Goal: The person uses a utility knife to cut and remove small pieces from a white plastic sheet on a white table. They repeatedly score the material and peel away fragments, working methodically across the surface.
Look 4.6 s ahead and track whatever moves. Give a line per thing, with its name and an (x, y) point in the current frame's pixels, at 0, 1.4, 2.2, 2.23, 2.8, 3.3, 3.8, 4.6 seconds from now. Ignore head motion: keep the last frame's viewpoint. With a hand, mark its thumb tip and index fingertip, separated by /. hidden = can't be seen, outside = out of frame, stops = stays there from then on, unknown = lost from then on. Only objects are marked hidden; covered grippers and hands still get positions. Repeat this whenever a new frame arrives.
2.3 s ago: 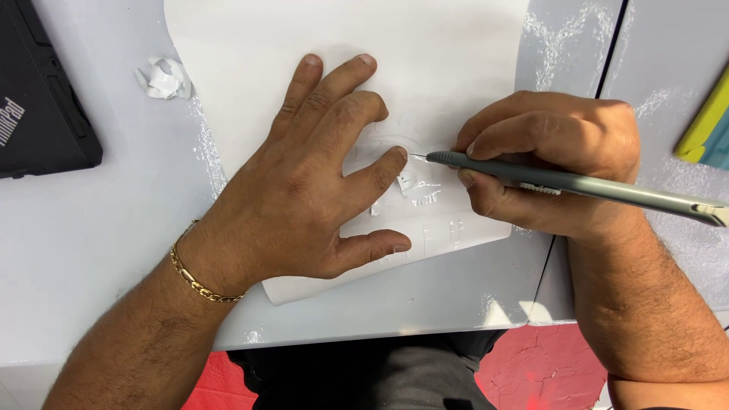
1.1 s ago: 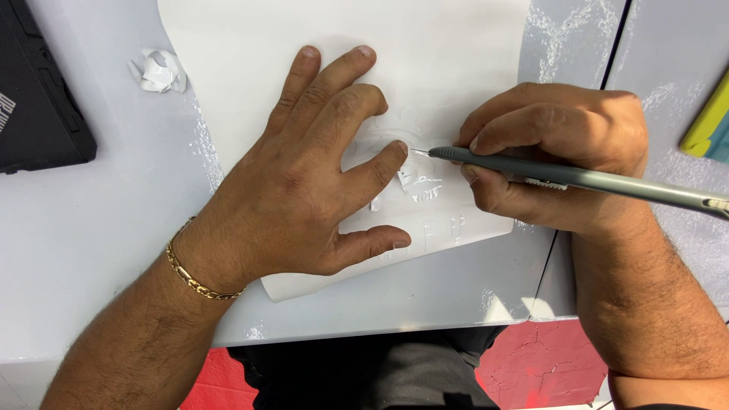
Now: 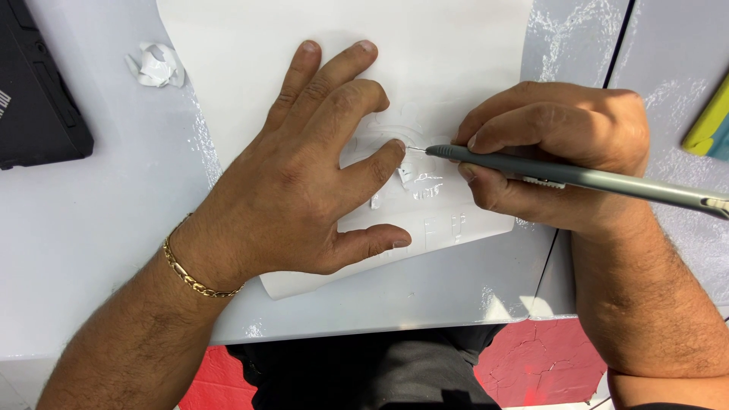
grey utility knife: (576, 175) (586, 167) (493, 121) (492, 122) (487, 119) (484, 120) (484, 122) (502, 121)
left hand: (420, 239)/(393, 156) (423, 247)/(413, 158) (423, 252)/(402, 160) (422, 253)/(401, 162) (422, 253)/(399, 163) (420, 254)/(379, 174) (415, 243)/(414, 148) (413, 256)/(391, 156)
right hand: (451, 159)/(480, 155) (457, 152)/(490, 144) (422, 137)/(463, 109) (420, 136)/(462, 108) (413, 136)/(461, 98) (421, 140)/(460, 102) (416, 136)/(460, 102) (452, 114)/(479, 95)

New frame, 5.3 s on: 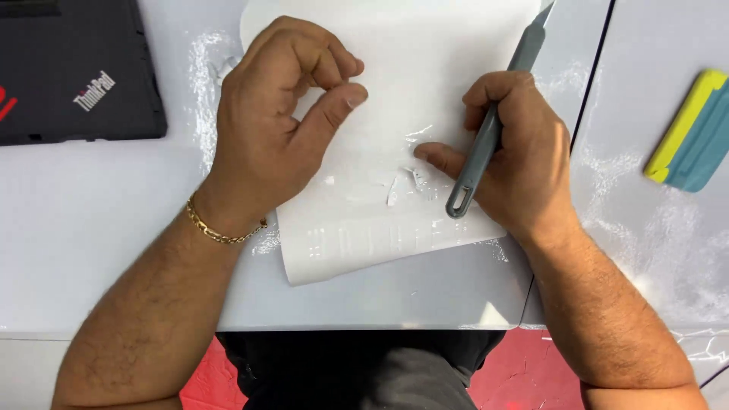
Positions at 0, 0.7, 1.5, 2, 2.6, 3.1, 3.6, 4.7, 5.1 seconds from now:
grey utility knife: (496, 120) (689, 232) (641, 289) (660, 95) (709, 203) (539, 297) (536, 323) (503, 288) (529, 272)
white plastic sheet: (385, 128) (399, 188) (451, 34) (417, 48) (460, 145) (417, 242) (416, 271) (399, 249) (399, 243)
left hand: (359, 84)/(332, 88) (261, 26)/(247, 17) outside outside (283, 100)/outside (325, 312)/(296, 244) (370, 328)/(353, 251) (388, 201)/(384, 170) (380, 228)/(398, 203)
right hand: (417, 153)/(477, 114) (670, 213)/(665, 181) (624, 243)/(639, 226) (615, 52)/(653, 41) (649, 155)/(721, 169) (500, 285)/(531, 283) (501, 313)/(522, 314) (464, 272)/(482, 272) (484, 244)/(507, 249)

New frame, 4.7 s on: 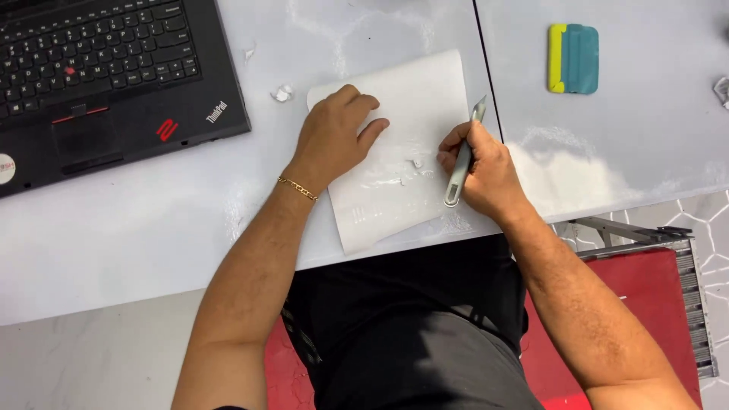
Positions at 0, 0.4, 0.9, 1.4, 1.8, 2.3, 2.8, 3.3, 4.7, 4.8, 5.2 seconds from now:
grey utility knife: (465, 154) (474, 135) (475, 133) (483, 128) (473, 148) (448, 161) (449, 168) (470, 155) (462, 150) stops
left hand: (378, 121)/(371, 107) (379, 145)/(384, 122) (399, 178)/(402, 144) (399, 180)/(403, 132) (398, 188)/(402, 142) (396, 195)/(399, 130) (402, 195)/(413, 141) (400, 189)/(412, 141) (354, 132)/(344, 88) (359, 145)/(340, 81) (371, 162)/(346, 77)
right hand: (439, 155)/(447, 146) (440, 127)/(457, 128) (445, 119)/(462, 128) (452, 113)/(463, 123) (443, 133)/(452, 141) (422, 160)/(435, 160) (424, 164)/(438, 168) (436, 144)/(447, 148) (426, 151)/(442, 146) stops

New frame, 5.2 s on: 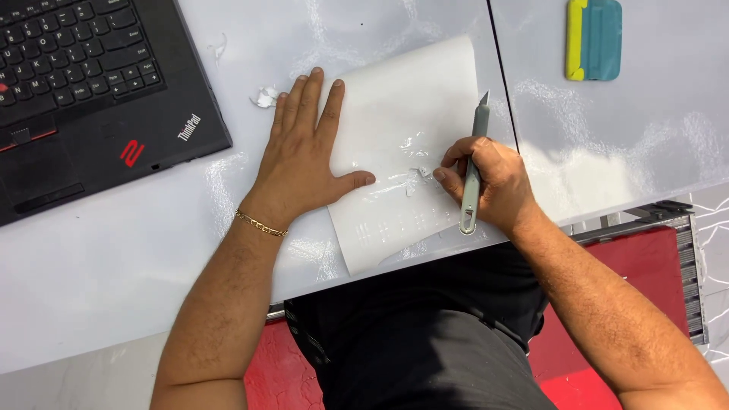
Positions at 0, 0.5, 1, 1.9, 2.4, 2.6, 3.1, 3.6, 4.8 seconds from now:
grey utility knife: (475, 165) (474, 164) (475, 164) (417, 215) (410, 228) stops
left hand: (373, 177)/(339, 83) (363, 155)/(342, 112) (360, 177)/(353, 105) (371, 202)/(358, 111) stops
right hand: (437, 169)/(451, 162) (437, 170)/(450, 163) (438, 168)/(452, 161) (387, 195)/(388, 186) (382, 208)/(383, 200) stops

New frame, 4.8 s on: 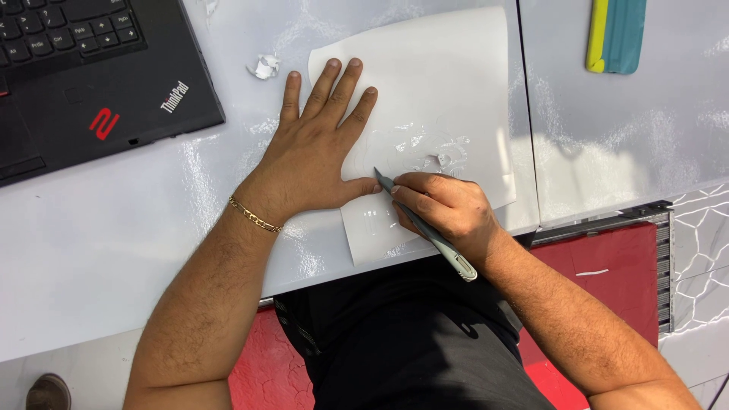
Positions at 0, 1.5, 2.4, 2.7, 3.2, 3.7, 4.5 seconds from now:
grey utility knife: (424, 224) (421, 222) (435, 229) (434, 234) (439, 234) (439, 230) (409, 202)
white plastic sheet: (417, 134) (416, 135) (416, 136) (414, 136) (423, 132) (426, 126) (417, 107)
left hand: (380, 188)/(373, 90) (380, 187)/(373, 91) (377, 159)/(357, 170) (374, 150)/(363, 150) (380, 158)/(372, 160) (374, 154)/(365, 157) (364, 135)/(355, 149)
right hand: (395, 201)/(396, 190) (395, 197)/(393, 189) (414, 200)/(423, 194) (405, 204)/(412, 205) (412, 204)/(418, 204) (407, 207)/(415, 200) (392, 192)/(385, 187)

